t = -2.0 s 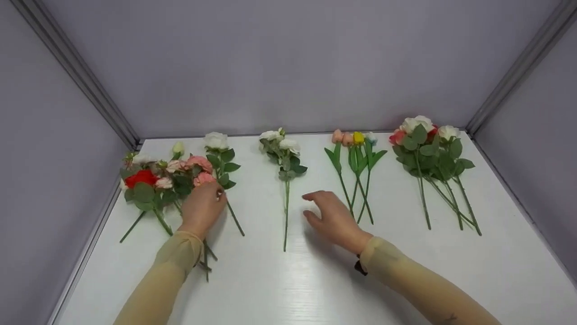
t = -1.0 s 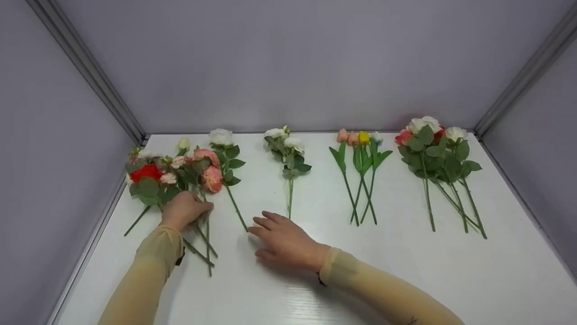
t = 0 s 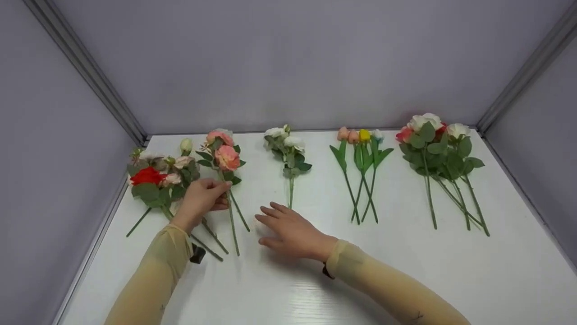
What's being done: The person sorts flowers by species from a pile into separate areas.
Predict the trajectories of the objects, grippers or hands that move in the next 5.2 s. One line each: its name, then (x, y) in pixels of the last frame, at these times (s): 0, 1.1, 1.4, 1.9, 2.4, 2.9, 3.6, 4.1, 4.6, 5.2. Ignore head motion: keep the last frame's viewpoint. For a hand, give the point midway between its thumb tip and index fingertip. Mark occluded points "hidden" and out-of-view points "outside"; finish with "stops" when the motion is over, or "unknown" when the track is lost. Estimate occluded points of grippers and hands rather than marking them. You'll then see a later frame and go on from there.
coral pink peony stem: (224, 170) (299, 155) (303, 156) (299, 155) (298, 154) (302, 153) (264, 160) (275, 165) stops
left hand: (233, 184) (307, 178) (310, 184) (306, 183) (305, 183) (307, 184) (271, 181) (281, 188) stops
right hand: (260, 226) (308, 218) (308, 223) (305, 230) (306, 230) (306, 231) (318, 216) (319, 220) stops

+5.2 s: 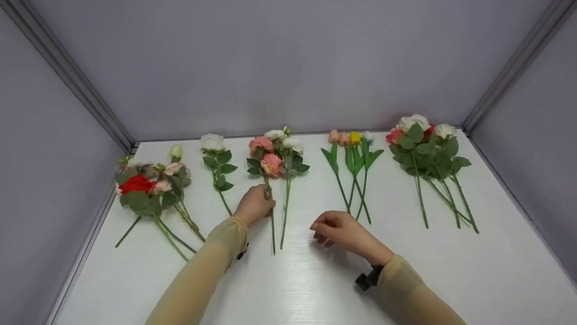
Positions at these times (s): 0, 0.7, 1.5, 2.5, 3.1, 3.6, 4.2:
white rose: (219, 179) (219, 179) (218, 179) (262, 150) (297, 154) (297, 158) (297, 159)
left hand: (273, 194) (235, 177) (223, 197) (272, 174) (298, 185) (299, 189) (301, 192)
right hand: (312, 227) (304, 220) (262, 243) (297, 218) (300, 228) stops

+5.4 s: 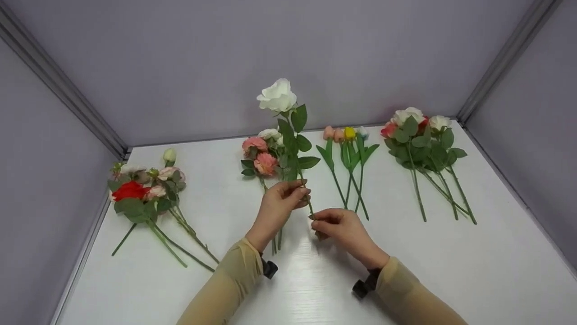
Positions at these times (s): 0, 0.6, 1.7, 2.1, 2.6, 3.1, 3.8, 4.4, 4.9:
white rose: (295, 154) (438, 139) (451, 157) (456, 163) (450, 154) (441, 153) (436, 152) stops
left hand: (308, 187) (383, 256) (380, 263) (380, 265) unknown
right hand: (314, 218) (438, 191) (456, 205) (459, 209) (458, 203) (452, 204) (383, 187) (265, 233) (246, 245)

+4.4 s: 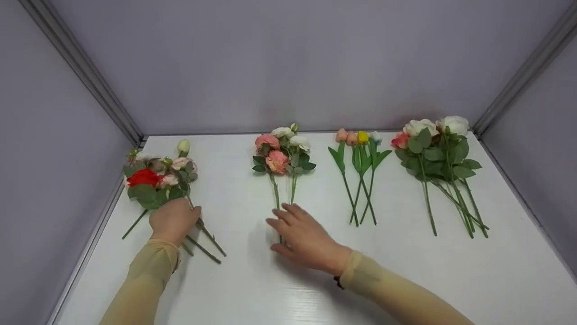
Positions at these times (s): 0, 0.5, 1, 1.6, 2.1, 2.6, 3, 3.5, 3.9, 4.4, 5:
pale pink peony stem: (176, 186) (176, 186) (182, 183) (194, 172) (264, 152) (295, 150) (301, 154) (300, 157) (302, 158) (299, 157) (293, 155)
left hand: (197, 215) (196, 215) (203, 209) (213, 194) (267, 176) (296, 180) (301, 189) (301, 191) (304, 190) (303, 193) (297, 196)
right hand: (272, 229) (253, 240) (259, 239) (267, 230) (287, 219) (302, 229) (304, 230) (303, 232) (303, 229) (303, 228) (305, 222)

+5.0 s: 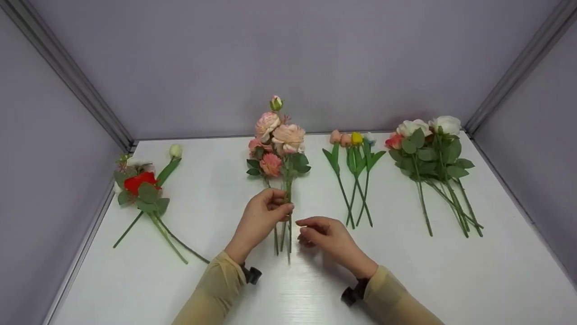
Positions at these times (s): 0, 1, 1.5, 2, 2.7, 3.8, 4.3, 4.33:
red rose: (151, 203) (151, 203) (151, 203) (150, 203) (153, 201) (287, 165) stops
left hand: (292, 200) (277, 196) (237, 193) (161, 219) (169, 216) (293, 170) (299, 179) (299, 180)
right hand: (300, 226) (308, 217) (296, 220) (259, 241) (240, 253) (296, 241) (299, 236) (299, 236)

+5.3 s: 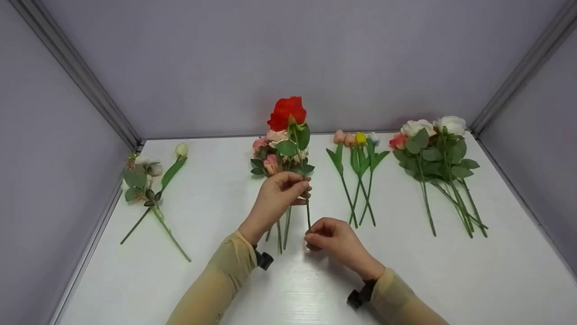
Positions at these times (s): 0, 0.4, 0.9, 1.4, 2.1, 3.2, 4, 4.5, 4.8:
red rose: (300, 162) (301, 162) (298, 162) (303, 162) (392, 150) (441, 161) stops
left hand: (309, 182) (308, 181) (304, 181) (309, 183) (379, 225) unknown
right hand: (306, 234) (307, 233) (308, 228) (312, 224) (402, 205) (445, 209) (446, 210) (412, 190) (356, 187)

